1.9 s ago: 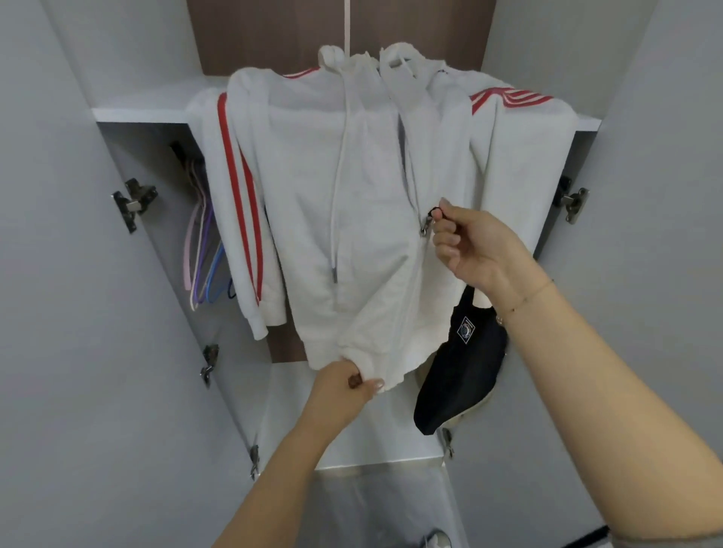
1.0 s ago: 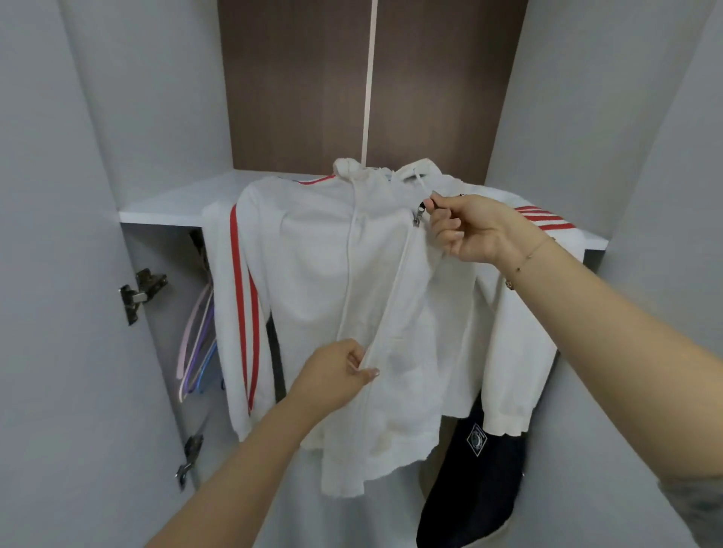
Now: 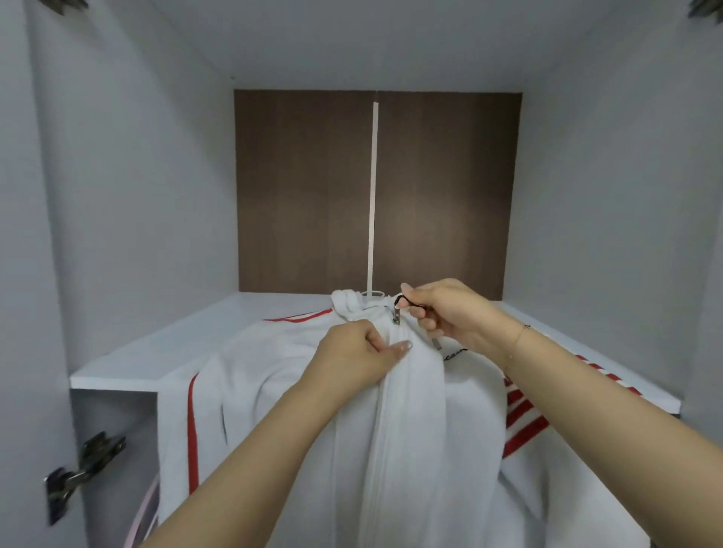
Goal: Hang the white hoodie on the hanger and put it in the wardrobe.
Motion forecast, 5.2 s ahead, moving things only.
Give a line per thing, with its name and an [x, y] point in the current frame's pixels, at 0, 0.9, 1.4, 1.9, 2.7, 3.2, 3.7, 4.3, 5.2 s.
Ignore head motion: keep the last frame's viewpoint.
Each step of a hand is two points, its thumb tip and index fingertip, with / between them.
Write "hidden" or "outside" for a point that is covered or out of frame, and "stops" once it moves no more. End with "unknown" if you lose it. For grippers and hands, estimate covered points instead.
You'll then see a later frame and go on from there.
white hoodie with red stripes: [378, 441] [368, 411] [368, 446] outside outside outside outside outside hidden
white hanger: [373, 296] [376, 295] [388, 305] [399, 387] outside [485, 487] [518, 436] [511, 475] hidden
left hand: [407, 343]/[381, 355] [326, 323]/[308, 319] [326, 319]/[316, 320] [288, 418]/[293, 425] outside outside/[399, 540] [428, 505]/[437, 491] outside unknown
right hand: [399, 288]/[398, 307] [382, 299]/[400, 308] [396, 324]/[411, 319] [392, 384]/[398, 390] outside [483, 481]/[471, 496] [514, 447]/[501, 455] outside unknown

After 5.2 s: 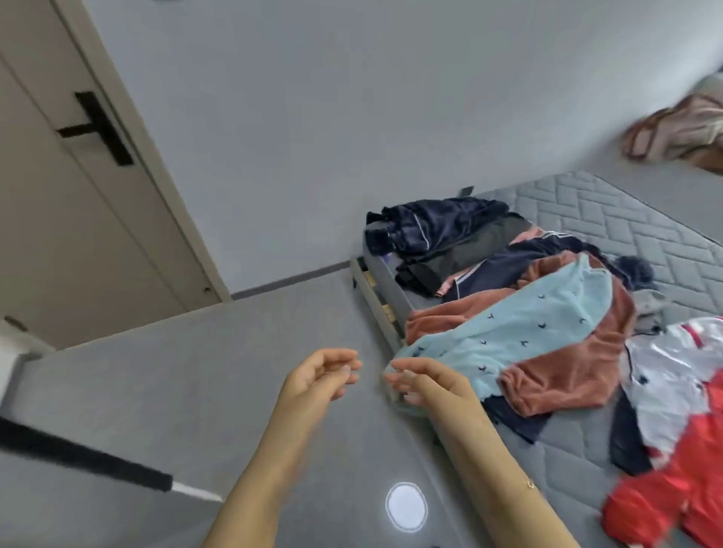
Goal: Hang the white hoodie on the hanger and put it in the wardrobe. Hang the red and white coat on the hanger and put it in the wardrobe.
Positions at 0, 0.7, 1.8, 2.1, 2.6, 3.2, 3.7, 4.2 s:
red and white jacket: [678, 424] [678, 424] [669, 405] [673, 404] [694, 386] [625, 342] [603, 330] [616, 355]
left hand: [346, 371]/[359, 359] [652, 317]/[670, 317] [677, 354]/[645, 341] [675, 343]/[660, 351] outside [656, 285]/[636, 289] [562, 277]/[531, 285] [567, 264]/[571, 269]
right hand: [403, 376]/[389, 368] [717, 360]/[706, 347] outside outside outside outside [688, 237]/[660, 239] outside/[700, 304]

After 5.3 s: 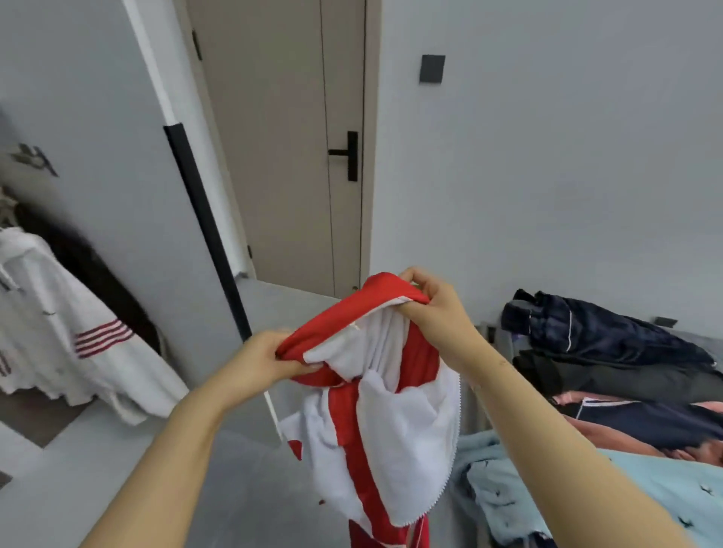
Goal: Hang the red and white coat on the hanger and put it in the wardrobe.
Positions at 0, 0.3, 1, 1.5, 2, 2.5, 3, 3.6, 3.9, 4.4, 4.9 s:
red and white jacket: [378, 407] [282, 397] [186, 344] [96, 376] outside outside outside outside outside outside outside
left hand: [317, 370]/[317, 359] [206, 330]/[218, 315] [106, 371]/[83, 371] outside outside outside outside outside outside outside outside
right hand: [390, 300]/[395, 300] [296, 321]/[292, 312] [175, 237]/[186, 235] [58, 258]/[84, 261] outside outside outside outside outside outside outside

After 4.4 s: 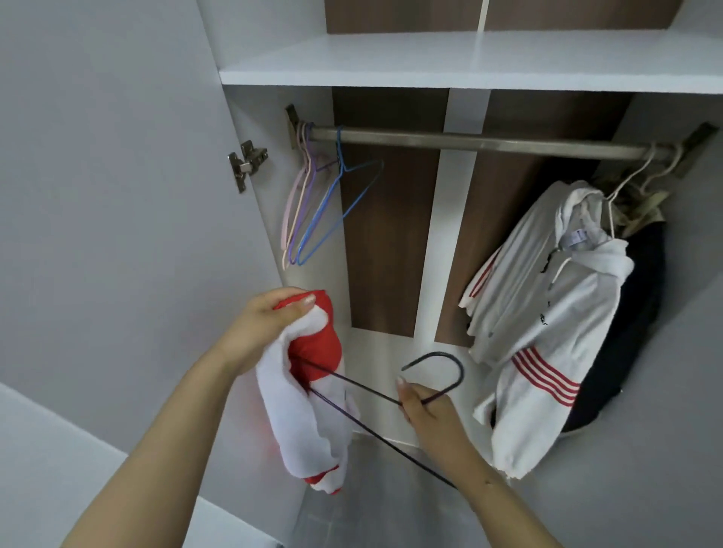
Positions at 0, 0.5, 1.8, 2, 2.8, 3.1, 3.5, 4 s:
red and white jacket: [305, 390] [373, 455] [338, 412] [347, 399] [400, 386] [407, 386] [421, 372] [448, 280]
dark purple wire hanger: [390, 412] [436, 398] [354, 345] [357, 327] [453, 304] [438, 283] [423, 272] [477, 149]
left hand: [313, 301]/[319, 300] [407, 359]/[380, 351] [283, 331]/[271, 324] [300, 300]/[286, 302] [418, 290]/[392, 288] [390, 280]/[373, 276] [374, 252]/[367, 233] [435, 142]/[410, 124]
right hand: [398, 379]/[414, 418] [433, 336]/[438, 387] [437, 300]/[434, 302] [446, 276]/[435, 275] [511, 228]/[500, 241] [492, 258]/[468, 247] [467, 251]/[463, 258] [521, 144]/[524, 176]

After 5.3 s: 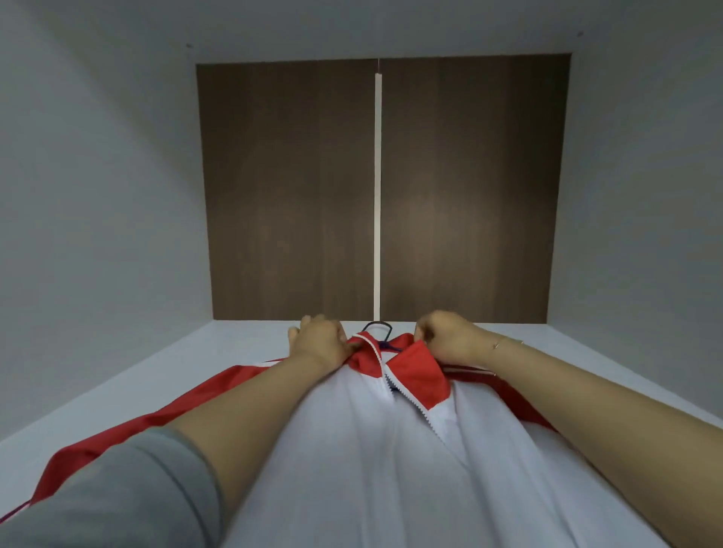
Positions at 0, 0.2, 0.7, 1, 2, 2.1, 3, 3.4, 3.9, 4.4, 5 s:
red and white jacket: [384, 452] [383, 464] outside outside outside outside hidden hidden hidden hidden hidden
dark purple wire hanger: [384, 342] [379, 350] [343, 433] hidden hidden hidden hidden hidden hidden hidden hidden
left hand: [354, 337]/[342, 345] [333, 340]/[339, 341] [318, 514]/[321, 532] outside outside outside unknown
right hand: [425, 346]/[423, 350] [422, 364]/[415, 377] outside/[412, 538] outside outside outside unknown

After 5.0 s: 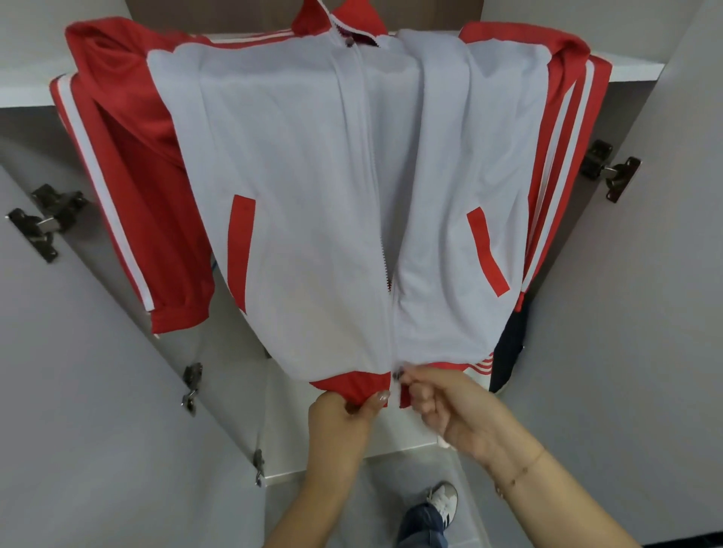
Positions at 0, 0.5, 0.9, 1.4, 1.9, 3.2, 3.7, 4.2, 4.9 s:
red and white jacket: [356, 203] [353, 200] [358, 205] [373, 207] [375, 221] [373, 232] [384, 321] [332, 360] [376, 378]
dark purple wire hanger: hidden hidden hidden hidden hidden [374, 81] [367, 163] [361, 240] [412, 281]
left hand: [382, 392]/[363, 421] [340, 350]/[323, 366] [381, 275]/[368, 296] [420, 135]/[405, 140] [382, 201]/[368, 177] [328, 58]/[326, 77] [367, 244]/[376, 258] [348, 250]/[359, 276] [305, 319]/[315, 328]
right hand: [398, 368]/[402, 379] [383, 215]/[377, 246] [413, 133]/[407, 151] [418, 62]/[406, 82] [409, 15]/[397, 29] [393, 95]/[386, 113] [407, 182]/[391, 201] [381, 247]/[378, 231] [412, 176]/[411, 201]

